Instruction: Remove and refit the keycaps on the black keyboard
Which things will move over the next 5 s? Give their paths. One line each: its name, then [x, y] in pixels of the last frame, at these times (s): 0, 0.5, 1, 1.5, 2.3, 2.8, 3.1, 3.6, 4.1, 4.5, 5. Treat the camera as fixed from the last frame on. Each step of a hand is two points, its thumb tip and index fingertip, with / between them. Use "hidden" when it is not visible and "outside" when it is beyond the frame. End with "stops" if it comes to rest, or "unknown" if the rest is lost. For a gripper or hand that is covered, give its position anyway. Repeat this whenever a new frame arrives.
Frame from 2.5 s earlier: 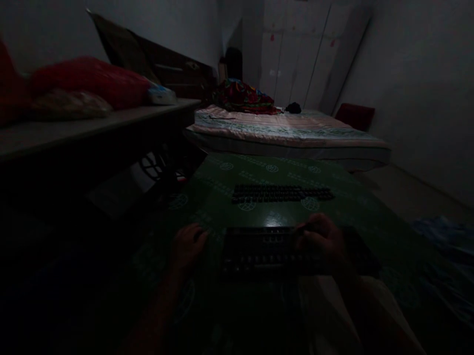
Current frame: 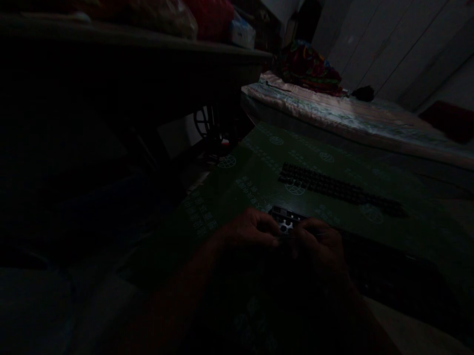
wire keycap puller: [290, 237] [285, 239] [281, 239] [274, 232] hidden hidden hidden hidden [304, 225] [305, 225] [329, 218]
black keycap: hidden hidden hidden hidden hidden hidden hidden hidden [274, 226] [269, 224] [260, 208]
left hand: [278, 246]/[279, 237] [271, 233]/[273, 224] [270, 244]/[275, 230] [271, 242]/[277, 233] [272, 242]/[278, 235] [273, 244]/[281, 236] [274, 244]/[284, 233] [279, 239]/[281, 230] [272, 232]/[277, 229] [271, 229]/[274, 225] [259, 209]/[258, 203]
right hand: [296, 231]/[296, 239] [289, 235]/[290, 241] [285, 239]/[285, 243] [272, 232]/[273, 236] [266, 230]/[264, 232] [273, 224]/[278, 237] [276, 224]/[279, 237] [285, 217]/[285, 230] [281, 220]/[281, 231] [279, 224]/[276, 231] [301, 211]/[296, 223]

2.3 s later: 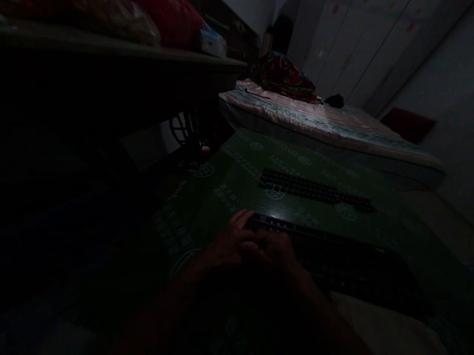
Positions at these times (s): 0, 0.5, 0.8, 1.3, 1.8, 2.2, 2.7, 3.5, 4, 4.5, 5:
wire keycap puller: hidden hidden hidden hidden [282, 233] [283, 233] [305, 224] [305, 223] [302, 223] [301, 223] [310, 222]
black keycap: hidden hidden hidden hidden [252, 238] [248, 235] [239, 219] [258, 191] [260, 192] stops
left hand: [253, 254]/[259, 245] [254, 256]/[262, 246] [255, 255]/[265, 243] [259, 250]/[261, 240] [251, 245]/[256, 240] [250, 241]/[253, 236] [237, 221]/[237, 214] [256, 193]/[257, 191] stops
right hand: [244, 243]/[243, 244] [251, 236]/[257, 248] [254, 236]/[258, 248] [263, 227]/[264, 240] [259, 230]/[260, 241] [256, 235]/[254, 242] [278, 219]/[275, 232] [280, 217]/[274, 230] [277, 219]/[273, 232] [276, 220]/[272, 234] [283, 217]/[281, 232]

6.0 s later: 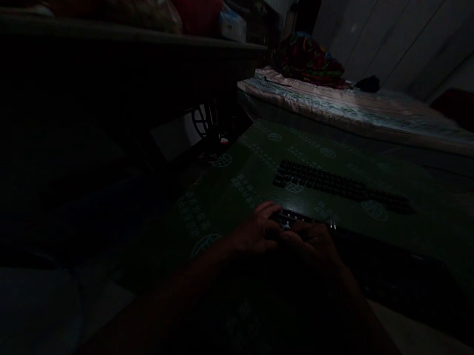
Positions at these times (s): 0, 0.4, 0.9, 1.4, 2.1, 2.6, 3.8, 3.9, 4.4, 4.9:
wire keycap puller: [307, 234] [304, 230] [307, 227] [312, 223] [322, 227] [319, 225] hidden hidden hidden hidden
black keycap: hidden hidden hidden hidden [286, 225] [279, 218] [281, 212] [289, 201] [289, 184] [287, 185]
left hand: [280, 248]/[282, 240] [284, 250]/[283, 244] [283, 252]/[292, 241] [287, 239]/[290, 234] [281, 229]/[285, 225] [279, 222]/[277, 215] [274, 219]/[273, 215] [272, 213]/[271, 212] stops
right hand: [283, 235]/[287, 248] [276, 240]/[281, 251] [284, 229]/[287, 242] [297, 213]/[296, 231] [300, 211]/[293, 227] [306, 214]/[295, 220] [286, 217]/[282, 213] [290, 206]/[289, 202] [291, 191]/[289, 187] [289, 190]/[288, 186]

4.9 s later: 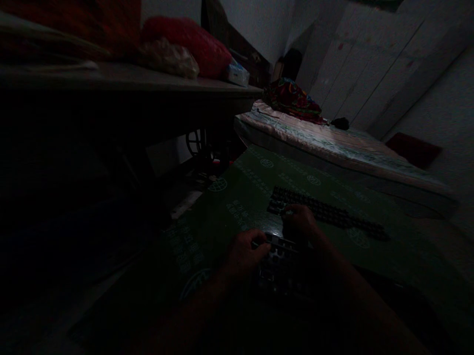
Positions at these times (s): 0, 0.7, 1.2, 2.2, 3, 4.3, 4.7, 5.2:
wire keycap puller: hidden hidden [321, 239] [307, 266] hidden [307, 254] [304, 247] [314, 247]
left hand: [269, 245]/[269, 245] [269, 245]/[269, 245] [272, 252]/[273, 246] [294, 291]/[294, 278] [299, 293]/[303, 276] [295, 284]/[302, 273] [293, 283]/[299, 267] [296, 291]/[299, 269]
right hand: [285, 217]/[283, 213] [284, 217]/[284, 211] [332, 216]/[312, 224] [302, 274]/[302, 284] [295, 279]/[289, 285] [288, 276]/[284, 272] [286, 271]/[282, 269] [293, 267]/[289, 272]

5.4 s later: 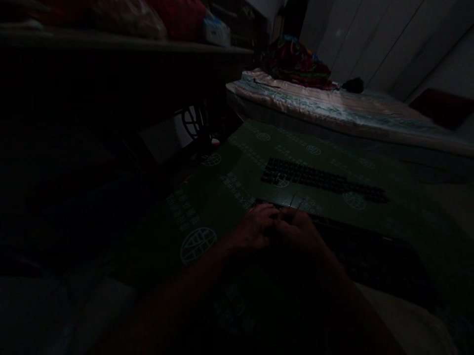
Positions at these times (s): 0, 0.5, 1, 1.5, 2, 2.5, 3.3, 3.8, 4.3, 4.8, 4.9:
wire keycap puller: [294, 206] [300, 208] [304, 211] [321, 207] [282, 218] [291, 196] hidden hidden hidden hidden hidden
black keycap: hidden [278, 222] [276, 222] [270, 220] [270, 218] [273, 207] [283, 183] stops
left hand: [279, 243]/[286, 227] [279, 233]/[283, 227] [273, 233]/[274, 226] [272, 230]/[271, 216] [271, 227]/[265, 215] [269, 219]/[265, 206] [268, 225]/[270, 223] stops
right hand: [274, 224]/[272, 226] [279, 212]/[284, 221] [280, 214]/[282, 220] [294, 205]/[285, 211] [275, 223]/[265, 221] [277, 209]/[274, 205] [284, 186]/[281, 183] stops

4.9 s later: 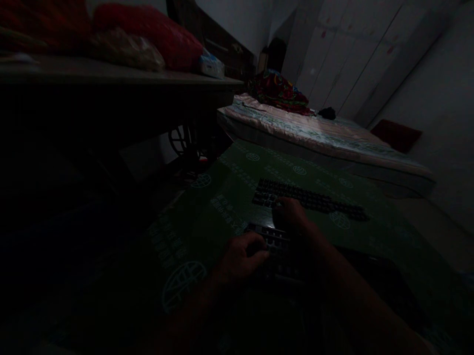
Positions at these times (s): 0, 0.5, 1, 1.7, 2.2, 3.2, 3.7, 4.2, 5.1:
wire keycap puller: hidden hidden [306, 223] [296, 256] [288, 246] [292, 241] [303, 238] [310, 254] [281, 248]
black keycap: hidden hidden hidden hidden hidden hidden hidden [282, 255] [271, 247]
left hand: [267, 254]/[267, 250] [266, 253]/[267, 250] [266, 255]/[268, 249] [280, 272]/[286, 267] [278, 275]/[286, 266] [278, 268]/[282, 266] [279, 268]/[282, 264] [278, 262]/[283, 258] [271, 256]/[265, 248]
right hand: [277, 208]/[274, 203] [277, 208]/[274, 203] [305, 201]/[295, 211] [290, 261]/[292, 269] [278, 262]/[280, 269] [280, 256]/[278, 259] [286, 249]/[285, 257] [286, 253]/[283, 260] [274, 257]/[263, 249]

